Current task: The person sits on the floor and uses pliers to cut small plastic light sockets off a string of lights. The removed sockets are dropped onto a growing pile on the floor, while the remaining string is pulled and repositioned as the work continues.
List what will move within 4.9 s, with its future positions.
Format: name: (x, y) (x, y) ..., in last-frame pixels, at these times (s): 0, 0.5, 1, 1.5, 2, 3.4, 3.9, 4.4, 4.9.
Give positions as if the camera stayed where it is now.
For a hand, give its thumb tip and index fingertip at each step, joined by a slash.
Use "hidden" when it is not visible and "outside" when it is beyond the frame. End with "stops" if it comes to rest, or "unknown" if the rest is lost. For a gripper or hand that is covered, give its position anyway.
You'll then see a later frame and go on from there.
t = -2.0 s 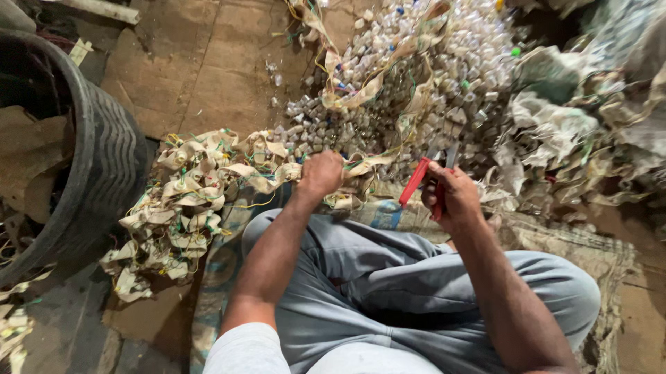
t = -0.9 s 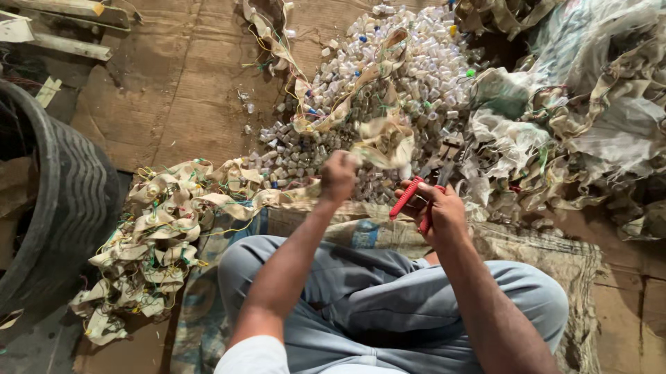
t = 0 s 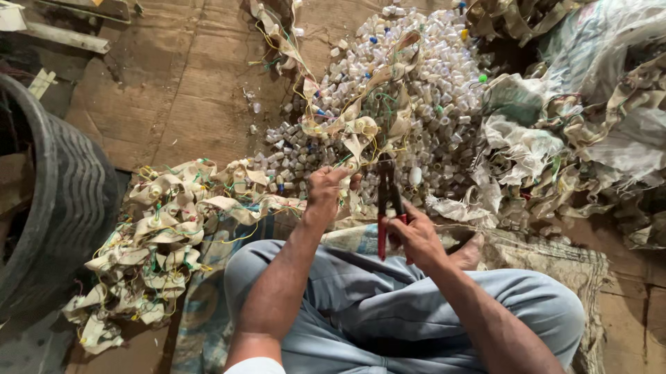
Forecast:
red-handled pliers: (390, 206) (371, 220) (365, 221) (369, 217) (372, 217) (379, 217) (389, 218) (391, 209) (388, 203)
string of lights on beige tape: (352, 168) (352, 163) (355, 161) (358, 157) (357, 154) (358, 155) (348, 158) (343, 162) (340, 159)
left hand: (346, 168)/(346, 172) (352, 173)/(348, 156) (351, 172)/(355, 159) (348, 180)/(357, 160) (354, 180)/(365, 160) (354, 180)/(358, 162) (352, 172)/(336, 149) (326, 152)/(336, 162) (316, 138)/(325, 142)
right hand: (385, 220)/(386, 201) (372, 241)/(365, 234) (370, 240)/(358, 230) (374, 232)/(359, 221) (377, 231)/(360, 219) (373, 219)/(366, 234) (377, 213)/(381, 224) (384, 208)/(381, 208) (379, 209)/(377, 210)

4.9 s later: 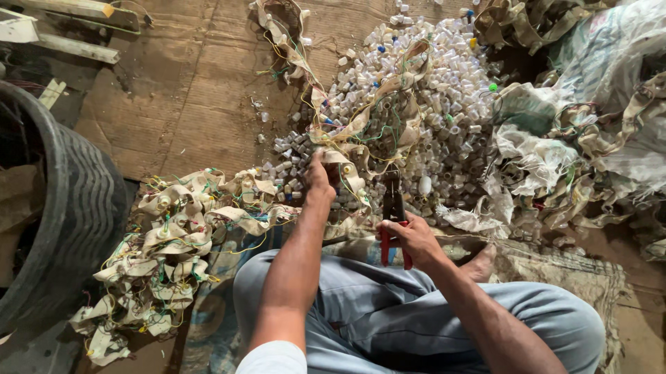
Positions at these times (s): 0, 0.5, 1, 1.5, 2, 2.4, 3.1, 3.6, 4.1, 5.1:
red-handled pliers: (393, 214) (407, 199) (410, 232) (410, 228) (407, 226) (402, 208) (399, 207) (398, 207) (398, 207) (406, 213)
string of lights on beige tape: (343, 168) (373, 174) (394, 182) (397, 180) (381, 177) (374, 171) (363, 157) (363, 156) (365, 159) (364, 162)
left hand: (319, 148)/(328, 151) (367, 177)/(379, 158) (391, 190)/(400, 175) (411, 191)/(412, 179) (398, 192)/(391, 172) (385, 177)/(377, 162) (370, 165)/(359, 151) (369, 167)/(359, 151) (373, 171)/(363, 149) (348, 173)/(352, 156)
right hand: (385, 220)/(383, 220) (404, 207)/(414, 189) (403, 208)/(404, 201) (423, 192)/(416, 201) (421, 189)/(413, 193) (406, 227)/(411, 229) (401, 227)/(404, 231) (400, 228)/(404, 233) (399, 227)/(404, 233) (402, 222)/(406, 229)

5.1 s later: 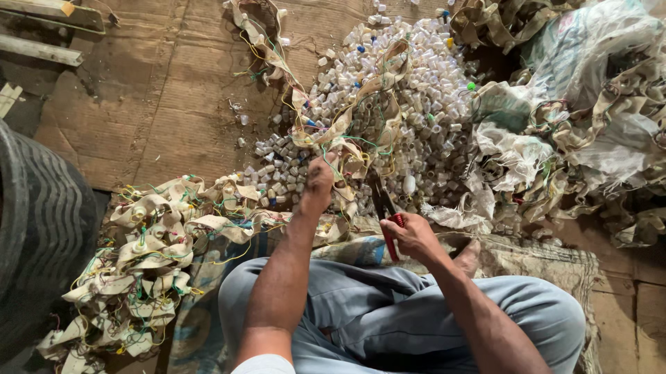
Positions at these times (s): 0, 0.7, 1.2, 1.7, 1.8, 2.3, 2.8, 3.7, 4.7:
red-handled pliers: (386, 211) (394, 230) (395, 227) (394, 227) (393, 227) (394, 221) (383, 213) (394, 202) (383, 204)
string of lights on beige tape: (343, 161) (381, 187) (388, 185) (380, 185) (379, 185) (376, 181) (347, 163) (349, 166) (352, 165)
left hand: (327, 173)/(332, 156) (382, 196)/(378, 202) (381, 201)/(383, 192) (387, 188)/(378, 174) (386, 186)/(373, 173) (387, 195)/(388, 186) (355, 164)/(353, 162) (351, 163)/(349, 159) (353, 166)/(354, 165)
right hand: (383, 221)/(387, 227) (393, 205)/(392, 200) (409, 193)/(402, 194) (396, 200)/(398, 199) (399, 197)/(400, 199) (402, 196)/(395, 185) (394, 226)/(401, 228) (385, 221)/(387, 222) (378, 219)/(381, 228)

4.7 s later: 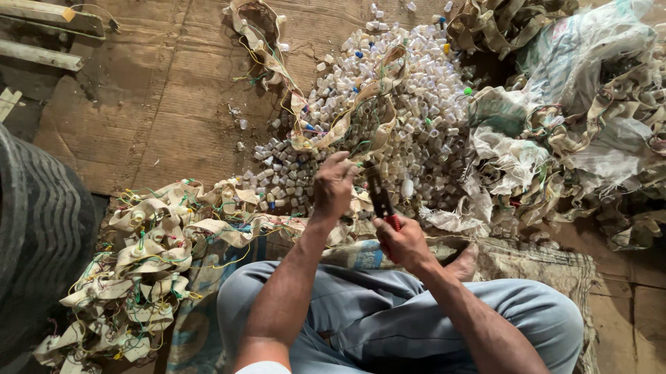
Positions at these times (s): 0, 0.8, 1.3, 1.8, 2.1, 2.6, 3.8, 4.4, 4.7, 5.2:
red-handled pliers: (382, 205) (426, 178) (421, 187) (420, 194) (418, 194) (422, 189) (424, 183) (429, 182) (419, 186) (386, 209)
string of lights on beige tape: (352, 166) (362, 186) (395, 192) (394, 191) (391, 193) (395, 191) (379, 186) (384, 187) (380, 185) (360, 172)
left hand: (353, 167)/(354, 166) (353, 186)/(360, 189) (400, 232)/(400, 225) (385, 203)/(379, 191) (364, 179)/(365, 188) (395, 212)/(395, 193) (389, 211)/(388, 197) (388, 206)/(391, 196) (386, 195)/(384, 197) (356, 173)/(356, 169)
right hand: (377, 219)/(380, 229) (415, 198)/(414, 189) (408, 199)/(408, 193) (402, 203)/(410, 192) (400, 206)/(411, 192) (406, 202)/(410, 194) (404, 197)/(418, 181) (411, 194)/(426, 179) (407, 195)/(419, 177) (391, 223)/(389, 203)

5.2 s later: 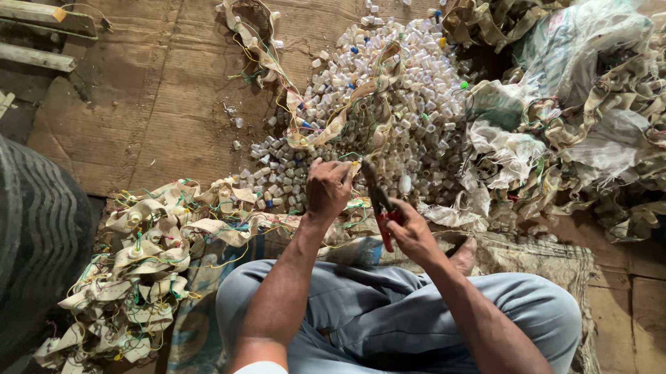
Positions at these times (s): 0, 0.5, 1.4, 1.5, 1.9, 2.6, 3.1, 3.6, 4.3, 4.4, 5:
red-handled pliers: (381, 206) (377, 208) (391, 197) (392, 196) (401, 186) (406, 189) (424, 182) (407, 183) (417, 183) (416, 188) (380, 210)
string of lights on beige tape: (354, 169) (354, 169) (352, 173) (351, 180) (374, 193) (382, 194) (360, 167) (379, 180) (364, 174) (358, 170) (347, 164)
left hand: (350, 170)/(350, 166) (353, 174)/(353, 169) (348, 177)/(348, 173) (346, 182)/(347, 180) (372, 208)/(376, 202) (373, 189)/(371, 186) (365, 179)/(363, 168) (384, 198)/(383, 193) (380, 190)/(379, 191) (373, 185)/(372, 184) (351, 171)/(348, 166)
right hand: (387, 219)/(384, 199) (384, 226)/(380, 203) (383, 207)/(386, 213) (387, 208)/(388, 213) (396, 197)/(393, 201) (388, 202)/(387, 200) (413, 188)/(411, 185) (389, 197)/(398, 185) (407, 186)/(412, 181) (407, 188)/(411, 185) (378, 224)/(383, 220)

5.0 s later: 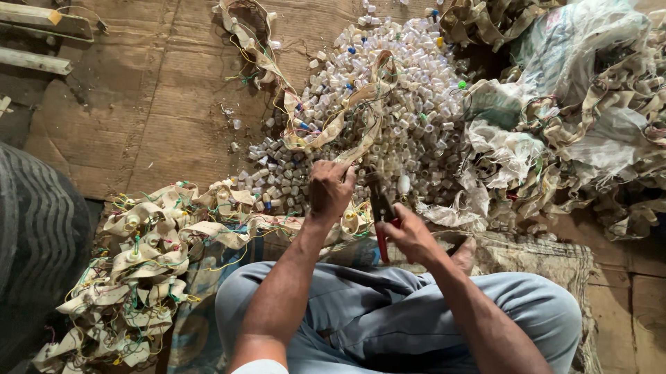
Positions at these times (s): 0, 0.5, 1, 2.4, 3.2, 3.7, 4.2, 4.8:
red-handled pliers: (381, 210) (376, 211) (377, 210) (378, 206) (395, 206) (406, 230) (369, 236) (403, 221)
string of lights on beige tape: (348, 164) (349, 163) (352, 166) (351, 166) (342, 173) (384, 184) (378, 188) (358, 178)
left hand: (351, 170)/(349, 166) (355, 173)/(352, 170) (351, 174)/(352, 177) (350, 177)/(349, 182) (335, 165)/(329, 165) (385, 205)/(384, 206) (382, 197)/(381, 180) (368, 197)/(367, 185)
right hand: (379, 224)/(384, 220) (381, 233)/(383, 220) (383, 230)/(386, 221) (378, 225)/(391, 212) (390, 212)/(395, 221) (401, 192)/(389, 191) (393, 194)/(382, 196) (421, 177)/(413, 181)

